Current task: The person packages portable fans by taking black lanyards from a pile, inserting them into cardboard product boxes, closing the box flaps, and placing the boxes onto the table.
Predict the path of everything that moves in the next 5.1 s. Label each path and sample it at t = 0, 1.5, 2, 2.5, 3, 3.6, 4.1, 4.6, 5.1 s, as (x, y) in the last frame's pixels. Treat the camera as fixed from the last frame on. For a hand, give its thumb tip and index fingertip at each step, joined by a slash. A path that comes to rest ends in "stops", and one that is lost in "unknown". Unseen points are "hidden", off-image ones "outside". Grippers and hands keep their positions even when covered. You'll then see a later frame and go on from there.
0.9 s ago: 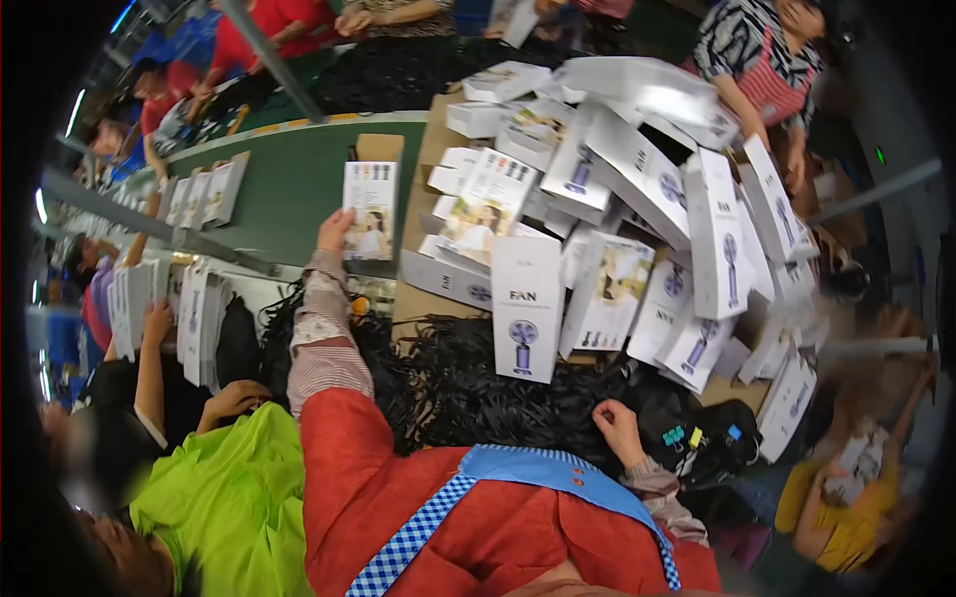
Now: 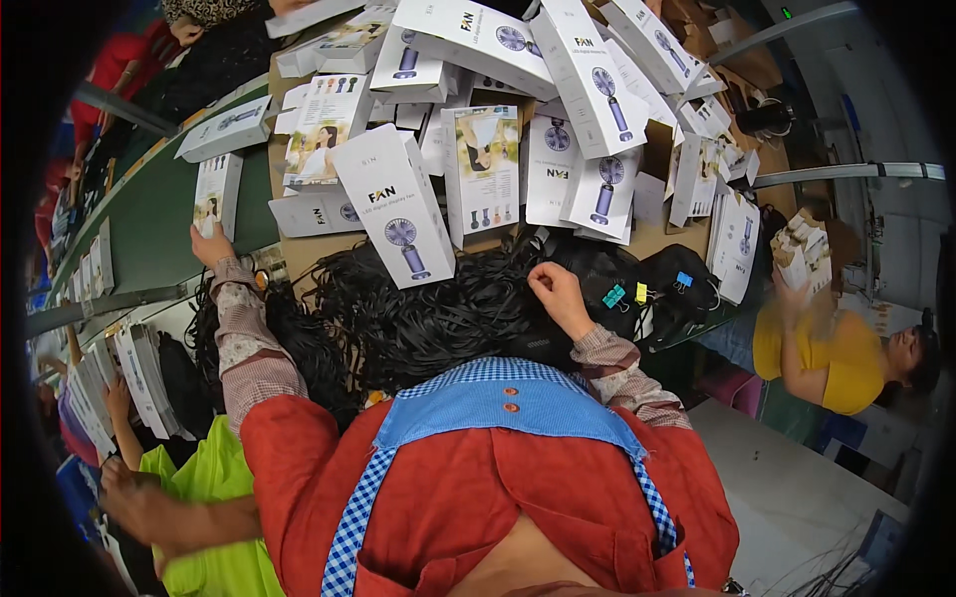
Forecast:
white fan product box: (217, 194) (92, 320) stops
black lanyard: hidden (651, 300) (514, 274) (546, 257) (640, 242) (641, 271) (495, 306) (472, 302) (541, 286)
left hand: (216, 222)/(191, 225) (557, 321)/(566, 316) (473, 283)/(491, 290) (485, 285)/(502, 274) (481, 286)/(492, 279) (555, 387)/(572, 330) (475, 315)/(491, 320) (458, 305)/(470, 307) (487, 304)/(494, 303)
right hand: (532, 281)/(534, 278) (748, 281)/(744, 274) (543, 292)/(547, 239) (598, 263)/(577, 267) (668, 216)/(660, 231) (671, 218)/(659, 253) (516, 327)/(491, 289) (463, 358)/(463, 334) (558, 256)/(547, 278)

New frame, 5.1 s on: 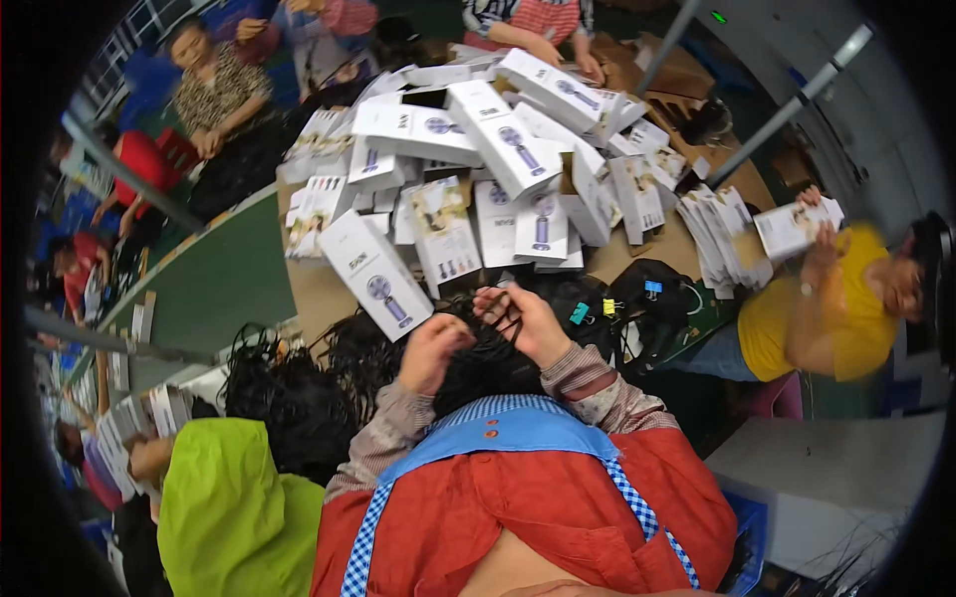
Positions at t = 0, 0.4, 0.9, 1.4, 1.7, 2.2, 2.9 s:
white fan product box: (442, 230) (442, 230) (431, 255) (396, 341) (402, 347) (417, 337) (384, 320)
black lanyard: (497, 310) (484, 311) (476, 296) (479, 327) (484, 329) (498, 260) hidden
left hand: (455, 332)/(462, 331) (464, 350)/(467, 342) (406, 342)/(407, 335) (346, 342)/(340, 322) (355, 370)/(356, 332) (384, 371)/(386, 351) (370, 365)/(378, 347)
right hand: (507, 285)/(500, 302) (482, 288)/(483, 298) (474, 275)/(477, 289) (477, 339)/(476, 340) (479, 343)/(473, 344) (512, 233)/(499, 242) (491, 269)/(480, 250)

